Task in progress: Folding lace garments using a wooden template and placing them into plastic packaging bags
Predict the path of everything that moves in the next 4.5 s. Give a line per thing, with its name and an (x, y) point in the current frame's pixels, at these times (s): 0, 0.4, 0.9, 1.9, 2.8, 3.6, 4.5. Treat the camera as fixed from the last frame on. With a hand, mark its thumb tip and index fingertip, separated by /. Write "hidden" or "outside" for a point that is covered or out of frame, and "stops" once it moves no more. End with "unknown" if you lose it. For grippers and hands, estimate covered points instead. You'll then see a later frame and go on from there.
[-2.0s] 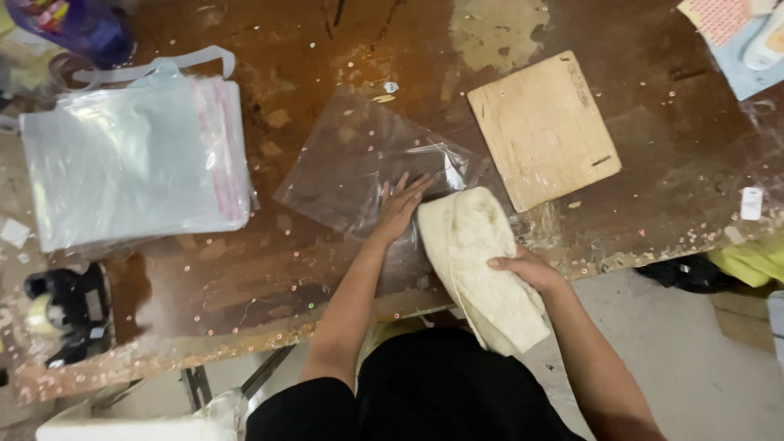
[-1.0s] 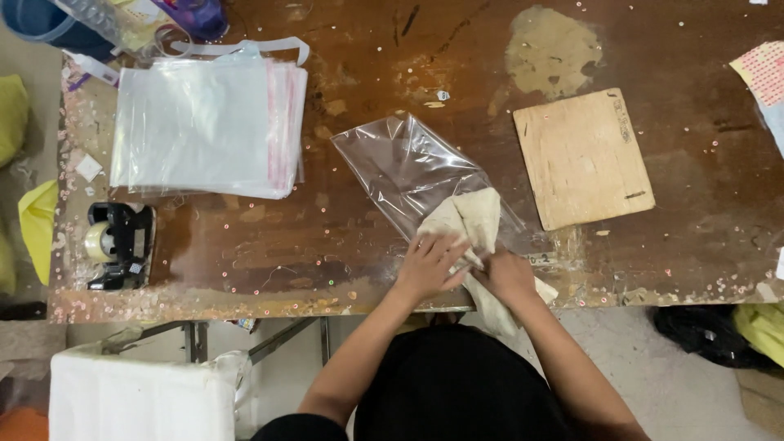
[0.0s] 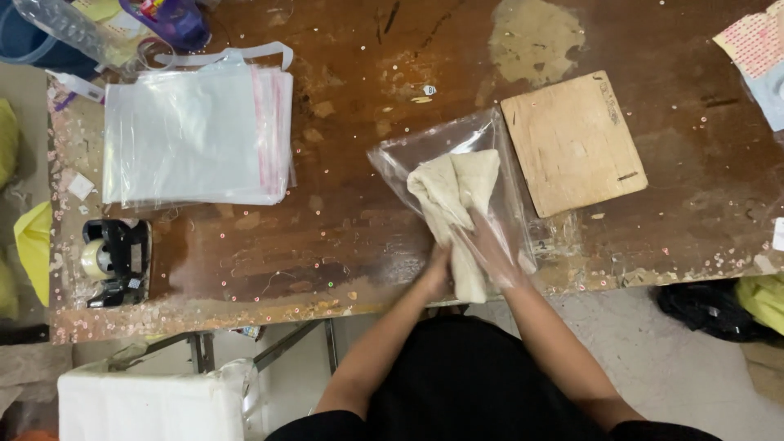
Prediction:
folded cream lace garment: (458, 208) (444, 197) (447, 196) (452, 202) (452, 191) (453, 176) (448, 173)
left hand: (452, 236)/(445, 229) (429, 245)/(426, 246) (425, 231)/(401, 230) (441, 216)/(425, 206) (484, 244)/(493, 234) (421, 269)/(418, 260) (387, 247)/(390, 247)
right hand: (466, 223)/(469, 217) (442, 223)/(458, 192) (455, 224)/(468, 192) (486, 224)/(501, 212) (472, 241)/(455, 237) (429, 277)/(423, 270) (603, 375)/(598, 371)

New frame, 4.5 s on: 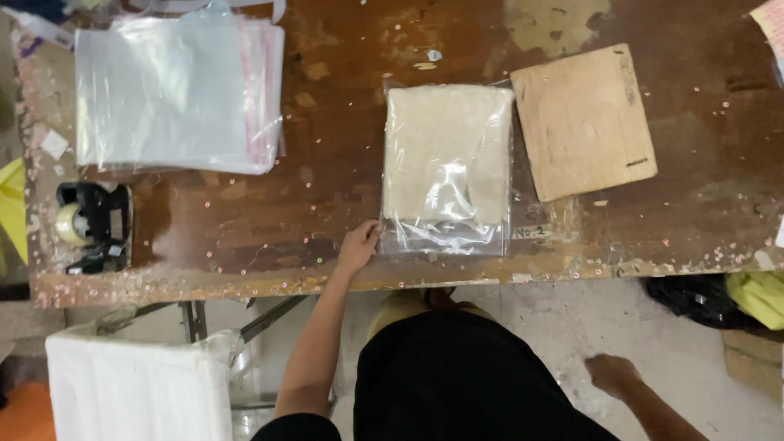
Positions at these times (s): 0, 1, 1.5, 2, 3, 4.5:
folded cream lace garment: (447, 153) (449, 167) (446, 167) (448, 159) (464, 165) (419, 39)
clear plastic packaging bag: (447, 165) (449, 171) (446, 167) (448, 160) (464, 165) (419, 39)
left hand: (379, 228)/(382, 228) (384, 248)/(379, 243) (383, 222)/(379, 224) (415, 204)/(418, 200) (459, 169)/(463, 143) (377, 171)/(375, 145)
right hand: (587, 364)/(583, 359) (506, 249)/(509, 249) (510, 213)/(514, 219) (470, 244)/(487, 215) (466, 173)/(472, 147) (419, 114)/(430, 98)

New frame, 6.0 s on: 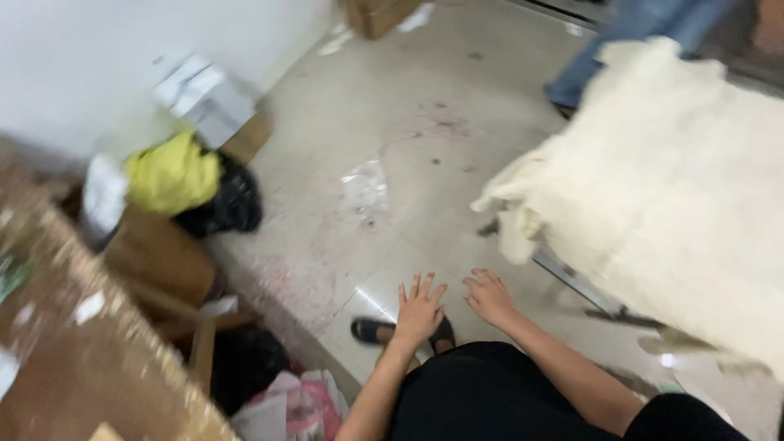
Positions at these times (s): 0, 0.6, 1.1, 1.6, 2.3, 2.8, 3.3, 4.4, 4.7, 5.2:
cream lace wrap garment with ties: (655, 202) outside (777, 114) (773, 110) outside outside outside outside outside outside
left hand: (441, 306)/(443, 285) (626, 130)/(615, 123) (676, 48)/(667, 63) (672, 48)/(649, 57) (704, 51)/(686, 56) (684, 30)/(659, 27) (650, 23)/(628, 23) outside outside outside
right hand: (465, 295)/(464, 281) (767, 273)/(774, 266) outside outside outside outside outside (388, 228)/(387, 221) (178, 304)/(173, 301) (196, 272)/(189, 266)

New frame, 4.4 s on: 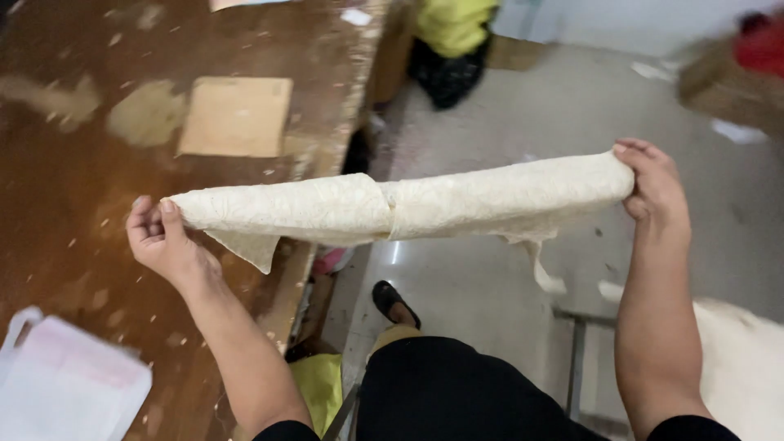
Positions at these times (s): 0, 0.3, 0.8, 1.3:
cream lace wrap garment with ties: (398, 208) (231, 179) (245, 145) (224, 109)
left hand: (166, 200)/(150, 201) outside (0, 157)/outside outside
right hand: (616, 151)/(619, 146) (423, 62)/(425, 55) (464, 51)/(466, 42) outside

